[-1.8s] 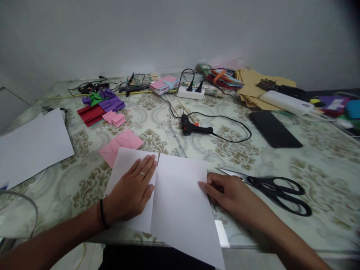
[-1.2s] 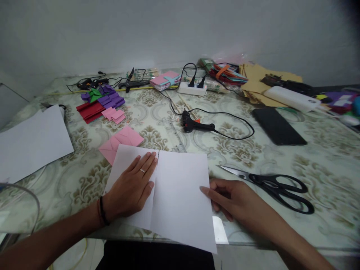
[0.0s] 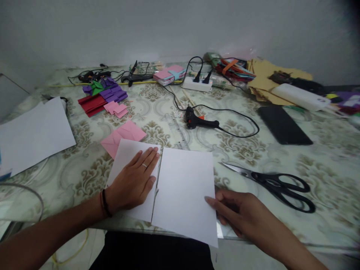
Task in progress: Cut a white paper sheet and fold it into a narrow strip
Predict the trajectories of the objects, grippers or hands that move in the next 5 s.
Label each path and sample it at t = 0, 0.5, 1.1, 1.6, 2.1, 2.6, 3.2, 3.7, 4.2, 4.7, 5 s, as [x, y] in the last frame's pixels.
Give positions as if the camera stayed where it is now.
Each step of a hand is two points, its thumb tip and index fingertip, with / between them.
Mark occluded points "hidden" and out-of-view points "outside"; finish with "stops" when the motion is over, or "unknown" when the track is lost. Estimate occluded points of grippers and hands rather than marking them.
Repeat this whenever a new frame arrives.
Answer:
white paper half-sheet: [186, 191] [190, 184] [168, 133] [161, 137] [118, 119] [115, 116] [115, 116] [115, 116] [115, 116] hidden hidden
white paper half-sheet: [133, 178] [130, 177] [112, 186] [112, 186] [112, 186] [126, 178] [134, 177] [138, 141] [111, 133] [89, 125] [66, 113]
black-handled scissors: [268, 181] [268, 181] [268, 181] [268, 181] [268, 181] [268, 181] [268, 181] [268, 181] [270, 185] [268, 189] [223, 140]
left hand: [152, 177]/[160, 156] [154, 175]/[159, 155] [138, 143]/[134, 154] [137, 144]/[134, 152] [102, 125]/[99, 125] [150, 169]/[153, 142] [137, 145]/[140, 129] [132, 142]/[136, 141] [124, 137]/[127, 137] [114, 132]/[117, 129] [105, 127]/[105, 126]
right hand: [205, 197]/[224, 219] [211, 188]/[223, 204] [190, 134]/[202, 146] [183, 140]/[185, 146] [183, 146]/[179, 150] [161, 178]/[163, 180] [164, 170]/[167, 172] [178, 145]/[182, 156] [284, 180]/[268, 169] [278, 198]/[270, 184] [221, 160]/[216, 153]

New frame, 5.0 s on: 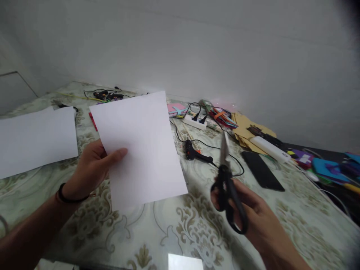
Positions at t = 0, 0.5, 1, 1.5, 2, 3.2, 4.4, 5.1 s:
black-handled scissors: [226, 180] [189, 191] [186, 193] [185, 192] [186, 192] [186, 192] [186, 192] [188, 189]
right hand: [224, 197]/[216, 189] [190, 207]/[178, 193] [184, 209]/[179, 205] [183, 208]/[177, 206] [182, 207]/[176, 207] [181, 207]/[179, 211] [178, 205]/[180, 211] [186, 205]/[180, 204]

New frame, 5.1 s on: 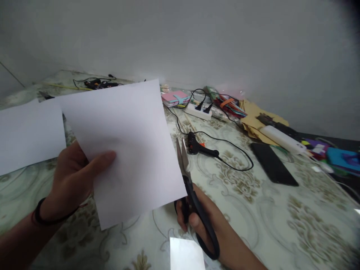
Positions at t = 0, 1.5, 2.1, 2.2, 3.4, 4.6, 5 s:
white paper half-sheet: [128, 152] [139, 165] [141, 168] [141, 168] [141, 168] [141, 169] [141, 165]
black-handled scissors: [190, 191] [193, 193] [194, 193] [194, 193] [196, 198] [196, 198] [196, 191]
left hand: [115, 153]/[111, 143] [124, 159]/[122, 152] [123, 161]/[122, 155] stops
right hand: [188, 214]/[181, 208] [187, 215]/[180, 206] [184, 210]/[181, 209] [184, 209]/[181, 209] [184, 209]/[182, 209] [183, 210]/[184, 211] [190, 209]/[178, 199]

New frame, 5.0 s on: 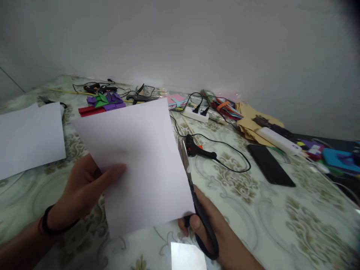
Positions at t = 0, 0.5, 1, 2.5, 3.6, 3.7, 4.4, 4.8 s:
white paper half-sheet: [139, 168] [145, 179] [147, 184] stops
left hand: [123, 166]/[123, 157] [128, 173]/[130, 164] [131, 176]/[133, 170] [129, 175]/[131, 166] [129, 177]/[133, 169] stops
right hand: [187, 212]/[177, 201] [189, 220]/[176, 189] [186, 215]/[175, 186] [188, 217]/[177, 205] [185, 215]/[176, 187] [185, 214]/[176, 187] [185, 214]/[178, 186] [184, 214]/[179, 187]

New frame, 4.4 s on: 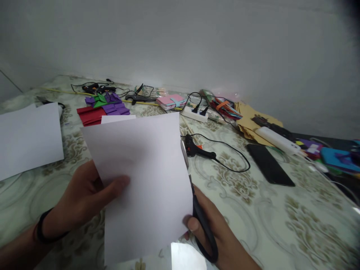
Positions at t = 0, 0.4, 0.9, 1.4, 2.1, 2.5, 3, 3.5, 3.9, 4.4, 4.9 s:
white paper half-sheet: [144, 184] [144, 184] [144, 183] [144, 183] [149, 190] [146, 188] [145, 186] [147, 191] [148, 195] [146, 193] [143, 195]
black-handled scissors: [194, 196] [194, 196] [194, 196] [196, 198] [196, 197] [193, 197] [194, 195] [195, 197] [194, 197] [195, 195] [237, 177]
left hand: [127, 178]/[132, 170] [128, 178]/[131, 171] [128, 177]/[131, 168] [128, 179]/[130, 171] [130, 183]/[132, 173] [132, 173]/[131, 170] [130, 174]/[131, 174] [131, 176]/[132, 178] [134, 177]/[134, 178] [132, 173]/[131, 175] [139, 175]/[136, 179]
right hand: [184, 215]/[177, 187] [184, 215]/[178, 188] [183, 217]/[177, 189] [185, 224]/[177, 183] [186, 223]/[180, 184] [195, 233]/[178, 192] [195, 228]/[179, 190] [195, 228]/[178, 190] [188, 226]/[180, 186] [197, 218]/[179, 192] [225, 187]/[224, 177]

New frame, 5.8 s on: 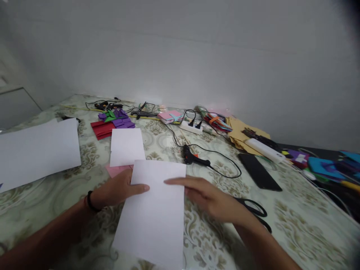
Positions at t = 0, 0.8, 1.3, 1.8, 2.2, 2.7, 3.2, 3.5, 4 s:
white paper half-sheet: [154, 208] [152, 185] [160, 183] [163, 180] [165, 198] [169, 190] [171, 206] [170, 210] [169, 210]
left hand: [150, 186]/[152, 183] [143, 169]/[145, 168] [144, 172]/[146, 162] [141, 167]/[148, 158] [153, 189]/[154, 193] [155, 185]/[140, 197] [155, 189]/[156, 173] [154, 189]/[156, 177] [152, 188]/[155, 178]
right hand: [183, 188]/[168, 180] [172, 201]/[161, 183] [175, 199]/[171, 202] [175, 183]/[171, 187] [174, 188]/[172, 192] [176, 182]/[173, 174] [170, 191]/[169, 187] [168, 195]/[168, 191] [171, 189]/[168, 189]

